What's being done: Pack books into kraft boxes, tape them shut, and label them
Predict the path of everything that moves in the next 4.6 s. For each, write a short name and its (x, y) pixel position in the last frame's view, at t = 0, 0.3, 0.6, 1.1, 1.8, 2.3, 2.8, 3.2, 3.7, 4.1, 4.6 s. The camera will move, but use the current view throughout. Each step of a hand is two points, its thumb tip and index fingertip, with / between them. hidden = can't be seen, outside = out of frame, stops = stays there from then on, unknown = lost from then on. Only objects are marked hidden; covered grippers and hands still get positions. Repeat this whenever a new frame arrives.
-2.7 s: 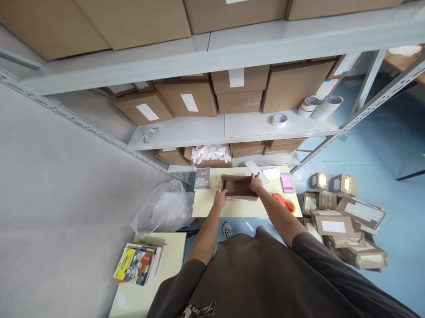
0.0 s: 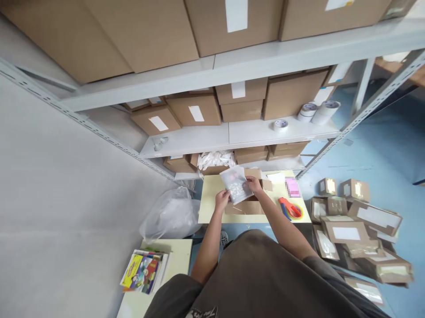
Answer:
small kraft cardboard box: (252, 196) (252, 196) (245, 193) (245, 191) (245, 188) (244, 188) (243, 187) (244, 191) stops
plastic-wrapped gray book: (236, 184) (246, 185) (242, 190) (242, 190) (242, 190) (242, 190) hidden hidden hidden hidden hidden
left hand: (231, 189)/(231, 192) (249, 194)/(249, 198) (235, 196)/(236, 199) (223, 211)/(223, 193) (228, 198)/(223, 191) (228, 193)/(223, 187) (232, 176)/(225, 168) (232, 180)/(232, 177) (234, 184)/(230, 182) (235, 185)/(225, 180) (236, 185)/(229, 180)
right hand: (244, 182)/(241, 179) (251, 179)/(245, 175) (253, 176)/(250, 170) (271, 186)/(274, 181) (261, 183)/(258, 183) (260, 189)/(262, 183) (258, 193)/(259, 183) (256, 193)/(260, 184) (278, 198)/(282, 187) (289, 206)/(289, 202) (285, 209)/(286, 207)

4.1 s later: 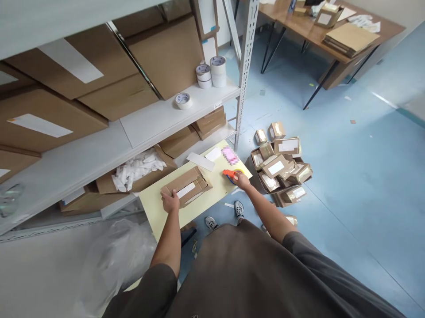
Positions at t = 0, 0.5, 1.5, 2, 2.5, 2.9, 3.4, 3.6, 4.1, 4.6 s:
orange and blue tape dispenser: (232, 176) (234, 176) (201, 182) (198, 184) (190, 183) (203, 178) (199, 181) (202, 181) (199, 183) (215, 172)
left hand: (174, 190)/(160, 192) (174, 190)/(165, 188) (170, 193)/(170, 188) (165, 198)/(174, 196) (158, 196)/(164, 194) (146, 203)/(154, 202) unknown
right hand: (232, 178)/(232, 174) (232, 181)/(232, 179) (182, 195)/(192, 192) (182, 200)/(188, 193) (177, 197)/(184, 192) (193, 189)/(200, 184) (188, 189)/(196, 185) (191, 189)/(197, 185) (188, 189)/(196, 184) (206, 177)/(215, 172)

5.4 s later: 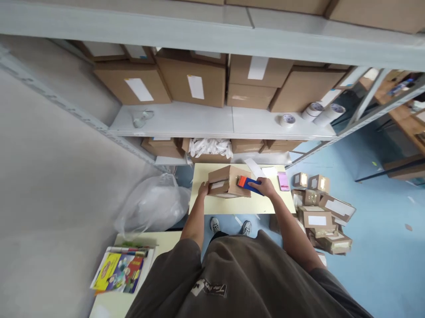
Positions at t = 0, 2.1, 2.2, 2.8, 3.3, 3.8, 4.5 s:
small kraft cardboard box: (228, 182) (259, 186) (254, 186) (231, 187) (241, 192) (252, 193) (228, 187)
orange and blue tape dispenser: (248, 184) (297, 193) (291, 192) (234, 180) (237, 186) (291, 201) (231, 182)
left hand: (207, 180)/(206, 181) (248, 178)/(249, 180) (245, 177)/(246, 177) (210, 177)/(211, 179) (226, 181)/(226, 181) (237, 183)/(234, 183) (214, 176)/(216, 177)
right hand: (249, 183)/(258, 187) (295, 193)/(305, 195) (289, 193)/(298, 196) (232, 180)/(240, 181) (234, 190)/(243, 186) (287, 200)/(296, 202) (230, 182)/(240, 180)

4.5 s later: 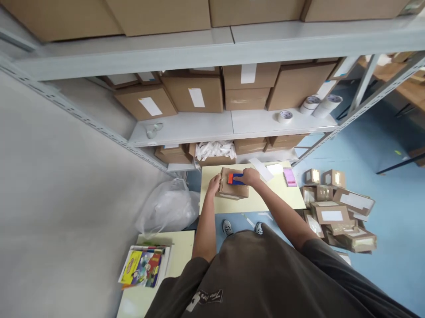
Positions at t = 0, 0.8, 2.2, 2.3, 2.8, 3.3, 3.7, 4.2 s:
small kraft cardboard box: (233, 184) (244, 181) (241, 175) (242, 177) (244, 179) (242, 178) (245, 174) (245, 174)
orange and blue tape dispenser: (236, 178) (282, 183) (281, 196) stops
white shipping label sheet: (261, 168) (261, 168) (261, 168) (261, 168) (261, 168) (262, 163) (261, 165) (283, 165)
left hand: (220, 174)/(221, 176) (235, 173)/(236, 174) (233, 178)/(232, 176) (234, 181)/(233, 179) (236, 188)/(235, 189) (234, 183)/(226, 180) (238, 173)/(233, 168) (270, 160)/(268, 164)
right hand: (234, 178)/(244, 176) (280, 182)/(289, 179) (255, 185)/(255, 176) (254, 189)/(255, 179) (256, 198)/(259, 186) (265, 177)/(268, 170) (268, 176)/(268, 176) (287, 171)/(289, 173)

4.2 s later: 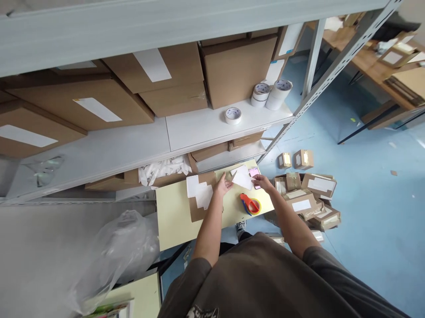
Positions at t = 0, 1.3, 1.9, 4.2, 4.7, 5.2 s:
white shipping label sheet: (242, 178) (232, 176) (227, 176) (225, 178) (225, 181) (223, 178)
left hand: (229, 172)/(229, 176) (232, 176)/(232, 176) (222, 177)/(223, 180) (228, 180)/(227, 181) (227, 184)/(228, 183) (222, 184)/(226, 183)
right hand: (250, 180)/(254, 181) (238, 180)/(234, 169) (240, 185)/(233, 174) (233, 181)/(230, 168) (235, 181)/(231, 170) (237, 183)/(232, 170)

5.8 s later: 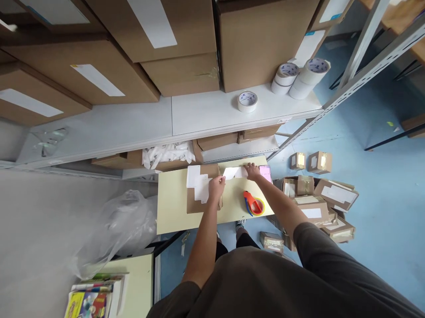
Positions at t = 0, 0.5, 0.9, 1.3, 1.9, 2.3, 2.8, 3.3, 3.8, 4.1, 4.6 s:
white shipping label sheet: (234, 172) (228, 185) (220, 188) (219, 191) (225, 198) (229, 204) (231, 202) (229, 207) (226, 215) stops
left hand: (224, 177)/(227, 182) (220, 182)/(216, 185) (221, 197)/(220, 190) (217, 200)/(217, 189) (224, 208)/(222, 196) (210, 200)/(211, 195) (229, 213)/(226, 203) (218, 204)/(206, 185) (224, 211)/(219, 206) stops
right hand: (247, 177)/(243, 164) (240, 179)/(236, 182) (238, 195)/(235, 195) (242, 207)/(238, 204) (238, 204)/(237, 201) (243, 207)/(240, 203) (244, 204)/(241, 199) (241, 216)/(244, 214) (247, 216)/(243, 213) (248, 218)/(245, 215) (246, 219)/(244, 217)

